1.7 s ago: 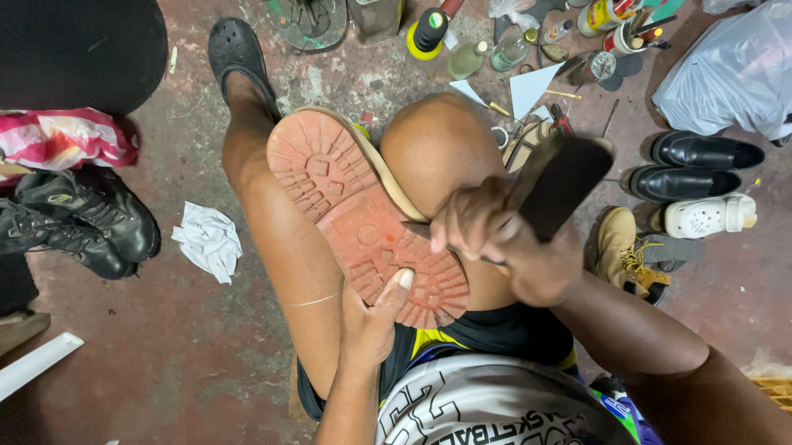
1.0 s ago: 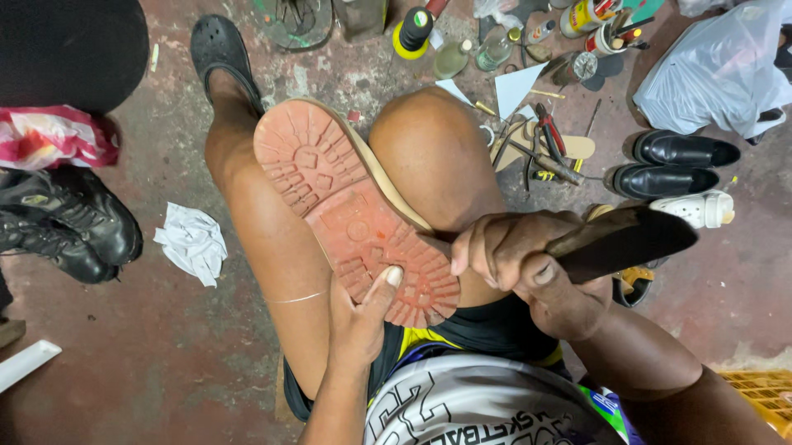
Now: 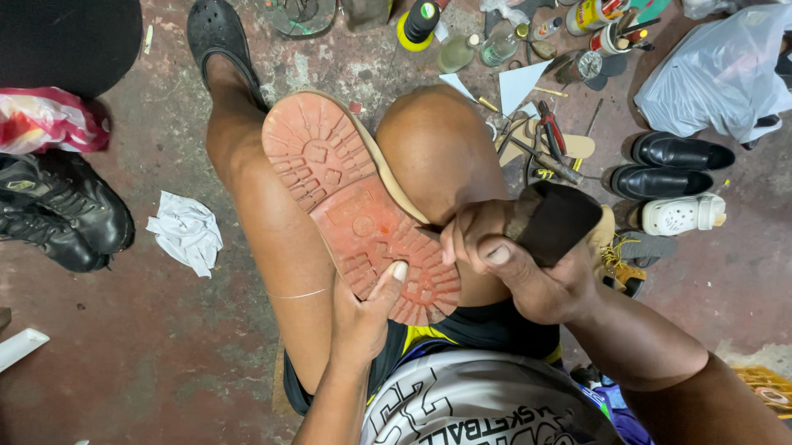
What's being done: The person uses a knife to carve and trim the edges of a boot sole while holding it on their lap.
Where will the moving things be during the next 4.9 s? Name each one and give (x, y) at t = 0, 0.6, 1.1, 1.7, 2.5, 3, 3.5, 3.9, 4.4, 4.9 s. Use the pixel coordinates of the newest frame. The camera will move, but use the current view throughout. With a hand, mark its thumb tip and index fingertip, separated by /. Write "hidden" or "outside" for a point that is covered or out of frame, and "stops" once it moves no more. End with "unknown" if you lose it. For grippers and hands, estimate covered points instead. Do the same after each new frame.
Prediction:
knife with long dark handle: (530, 227) (536, 217) (511, 212) (423, 167) (431, 361) (421, 351) (419, 347) (417, 339) (407, 329) (465, 363)
left hand: (400, 270)/(381, 232) (397, 271)/(380, 235) (403, 263)/(396, 239) (404, 260)/(395, 235) (395, 271)/(386, 237) (398, 272)/(381, 237) (398, 273)/(389, 245) (394, 287)/(394, 272) (403, 292)/(404, 283) (396, 278)/(389, 251)
right hand: (494, 250)/(504, 261) (505, 229)/(504, 262) (476, 232)/(482, 246) (407, 211)/(440, 240) (416, 441)/(408, 395) (421, 401)/(413, 367) (427, 398)/(406, 363) (408, 380)/(402, 357) (405, 367)/(399, 342) (454, 392)/(451, 340)

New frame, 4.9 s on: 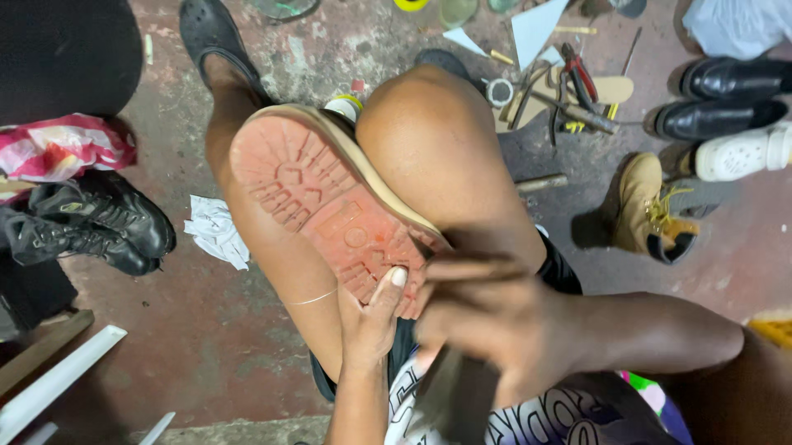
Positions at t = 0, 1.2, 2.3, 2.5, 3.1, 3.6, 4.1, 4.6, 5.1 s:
tan boot with red rubber sole: (342, 213) (357, 204) (352, 214) (353, 210) (356, 208) (358, 213) (360, 213) (352, 212) (350, 212)
knife with long dark handle: (450, 368) (413, 325) (559, 238) (552, 232) (531, 256) (515, 241) (491, 213) (477, 370) (439, 344)
left hand: (400, 274)/(393, 247) (408, 265)/(400, 249) (400, 269)/(378, 227) (401, 267)/(374, 227) (406, 265)/(383, 228) (408, 271)/(388, 237) (404, 269)/(385, 235) (399, 272)/(379, 235) (401, 269)/(395, 244)
right hand: (439, 398)/(436, 345) (413, 382)/(406, 341) (527, 264)/(510, 279) (511, 258)/(503, 276) (480, 274)/(478, 288) (472, 269)/(476, 282) (454, 243)/(463, 260) (441, 399)/(452, 354) (410, 403)/(427, 359)

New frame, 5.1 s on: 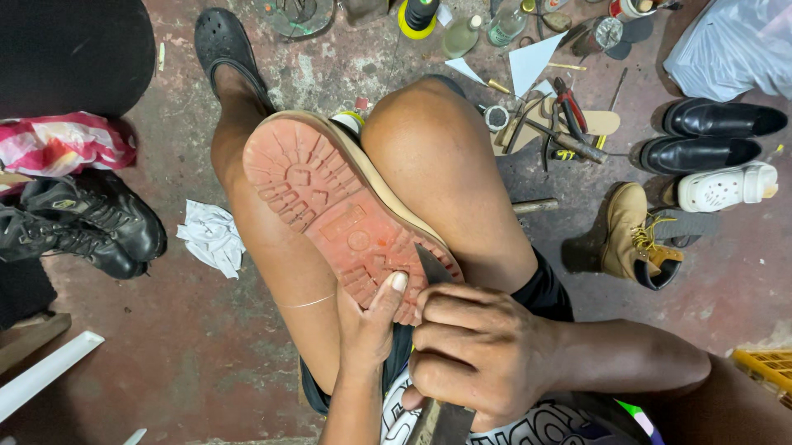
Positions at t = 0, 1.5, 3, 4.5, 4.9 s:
knife with long dark handle: (443, 352) (440, 349) (562, 273) (510, 247) (544, 181)
right hand: (413, 412)/(431, 367) (419, 437)/(429, 376) (522, 294)/(505, 308) (468, 273)/(479, 284) (553, 165)/(521, 215)

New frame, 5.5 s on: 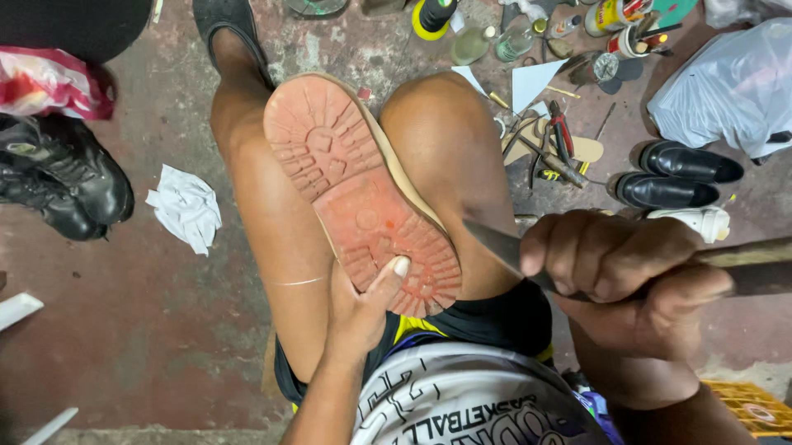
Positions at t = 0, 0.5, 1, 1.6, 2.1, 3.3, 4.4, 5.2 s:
knife with long dark handle: (656, 266) (598, 256) (583, 262) (542, 249) (569, 226) (484, 197) (539, 240) (447, 346)
left hand: (404, 265)/(403, 242) (399, 263)/(382, 224) (396, 259)/(387, 223) (397, 260)/(379, 224) (399, 260)/(382, 225) (397, 259)/(380, 221) (397, 251)/(374, 212) (395, 257)/(366, 213)
right hand: (725, 271)/(606, 303) (587, 285)/(540, 300) (567, 285)/(530, 304) (506, 265)/(506, 289) (548, 238)/(534, 273) (464, 231)/(467, 253) (507, 267)/(500, 277) (415, 409)/(435, 360)

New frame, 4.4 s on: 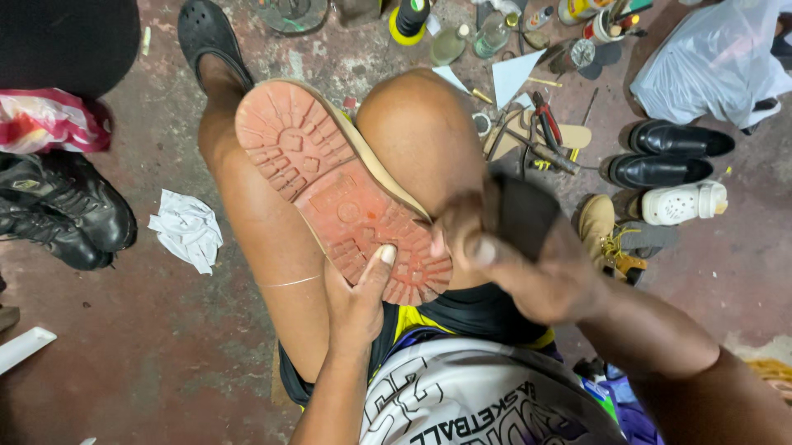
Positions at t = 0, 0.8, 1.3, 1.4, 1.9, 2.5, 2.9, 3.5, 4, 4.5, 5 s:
knife with long dark handle: (507, 220) (436, 333) (434, 328) (433, 328) (422, 328) (420, 330) (414, 324) (655, 228) (549, 255) (506, 230) (629, 239)
left hand: (388, 251)/(363, 215) (385, 256)/(356, 217) (387, 257)/(369, 223) (386, 260)/(364, 223) (392, 268)/(378, 243) (384, 264)/(369, 236) (392, 267)/(378, 238) (386, 254)/(367, 220) (386, 253)/(364, 219) (386, 249)/(364, 213) (378, 250)/(355, 215)
right hand: (476, 247)/(477, 261) (409, 395)/(426, 347) (402, 387)/(424, 345) (404, 388)/(420, 344) (392, 372)/(421, 340) (395, 384)/(419, 348) (418, 369)/(404, 333) (656, 223)/(583, 251) (504, 265)/(498, 280) (461, 248)/(456, 254) (686, 267)/(601, 267)

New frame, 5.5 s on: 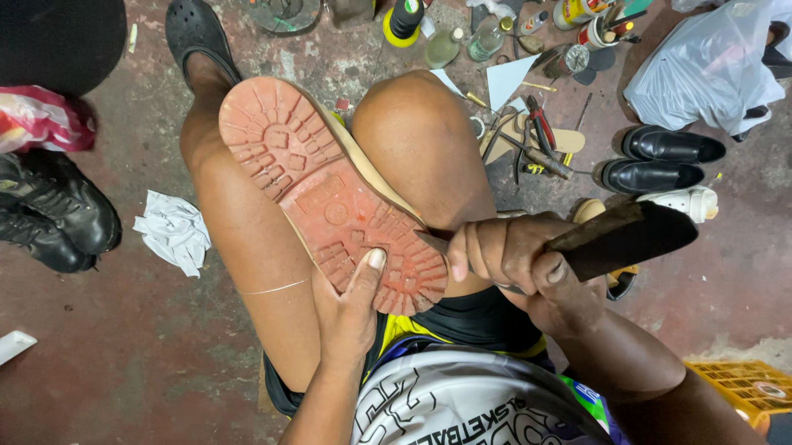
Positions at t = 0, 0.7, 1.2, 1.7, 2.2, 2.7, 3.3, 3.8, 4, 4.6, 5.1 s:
knife with long dark handle: (567, 251) (544, 253) (522, 230) (499, 324) (434, 346) (434, 342) (421, 342) (402, 338) (408, 340) (420, 340) (403, 344)
left hand: (376, 255)/(352, 217) (384, 256)/(360, 221) (381, 255)/(363, 220) (379, 249)/(361, 214) (380, 254)/(352, 211) (377, 255)/(353, 215) (377, 264)/(353, 229) (384, 270)/(390, 266) (381, 263)/(390, 265) (371, 266)/(380, 256) (383, 300)/(393, 288)
right hand: (565, 267)/(542, 292) (513, 271)/(504, 294) (496, 242)/(499, 269) (467, 373)/(484, 352) (420, 434)/(429, 373) outside/(425, 369) (403, 418)/(412, 362) (382, 388)/(387, 355) (400, 398)/(400, 361) (410, 413)/(413, 365) (413, 414)/(398, 361)

